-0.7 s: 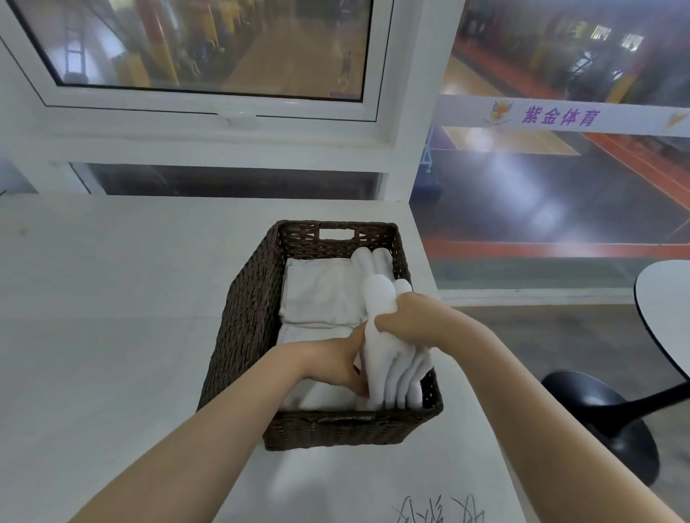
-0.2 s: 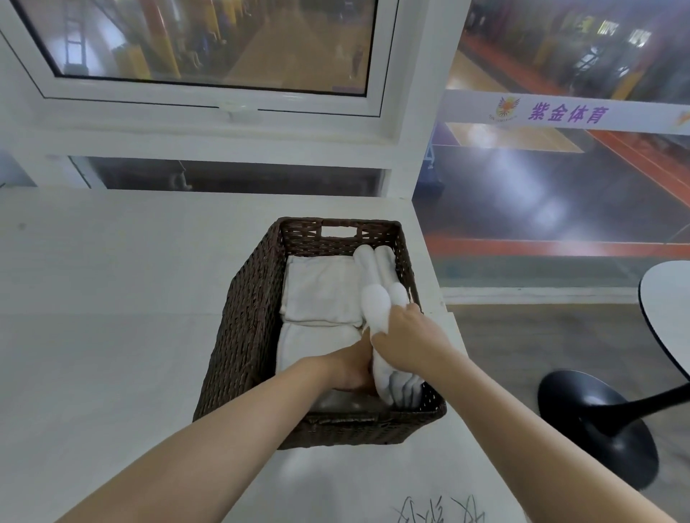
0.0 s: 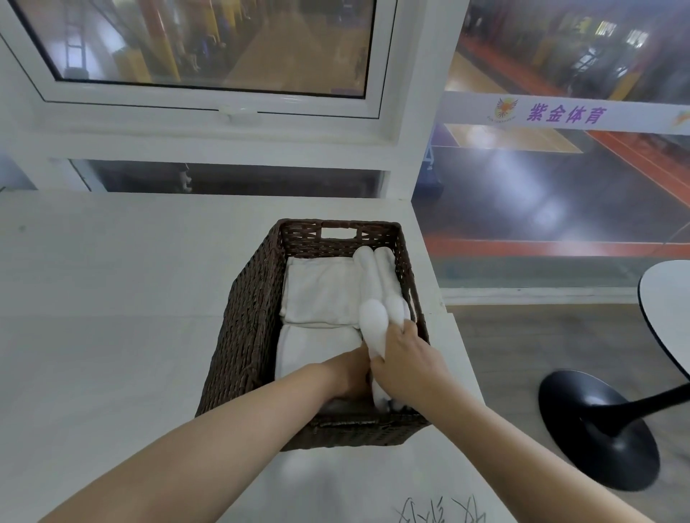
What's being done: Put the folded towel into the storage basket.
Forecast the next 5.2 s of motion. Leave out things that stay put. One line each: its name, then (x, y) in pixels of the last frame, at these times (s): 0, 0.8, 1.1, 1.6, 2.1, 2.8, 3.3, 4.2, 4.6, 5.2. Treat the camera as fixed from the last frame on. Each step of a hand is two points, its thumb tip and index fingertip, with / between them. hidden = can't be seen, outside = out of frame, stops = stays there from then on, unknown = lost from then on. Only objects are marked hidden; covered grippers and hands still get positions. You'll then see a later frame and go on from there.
folded white towel: (386, 350) (379, 355) (376, 358) (369, 361) (376, 355) (388, 361) (386, 361) (389, 352) (391, 356) (385, 363)
left hand: (380, 392)/(378, 373) (350, 402)/(366, 375) (342, 397)/(362, 381) (349, 395)/(364, 374) (365, 396)/(368, 373) (386, 407)/(389, 358) (382, 386)/(383, 368) (399, 346)/(410, 347) (407, 344)/(408, 336) (407, 361)/(398, 322)
right hand: (379, 350)/(389, 337) (376, 365)/(389, 344) (375, 391)/(387, 356) (377, 394)/(374, 359) (382, 376)/(401, 328) (409, 353)/(400, 307) (414, 350)/(404, 307) (409, 356)/(402, 307) (412, 356)/(405, 307) (433, 350)/(428, 309)

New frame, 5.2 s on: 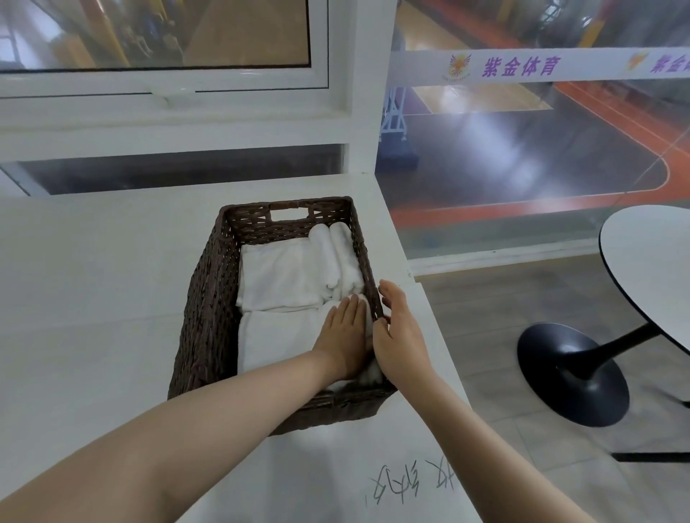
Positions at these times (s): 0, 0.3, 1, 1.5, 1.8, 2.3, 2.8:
brown wicker basket lid: (198, 313) (198, 313) (198, 331) (179, 331) (100, 294) (283, 258) (297, 291)
left hand: (370, 335)/(359, 298) (335, 318)/(327, 280) (163, 437)/(181, 455) (170, 400)/(181, 389) (119, 397)/(69, 373) (228, 387)/(236, 344) (265, 404)/(270, 368)
right hand: (388, 322)/(380, 282) (383, 323)/(375, 284) (372, 330)/(360, 298) (379, 332)/(357, 302) (382, 333)/(366, 292) (395, 290)/(357, 296) (380, 331)/(373, 311)

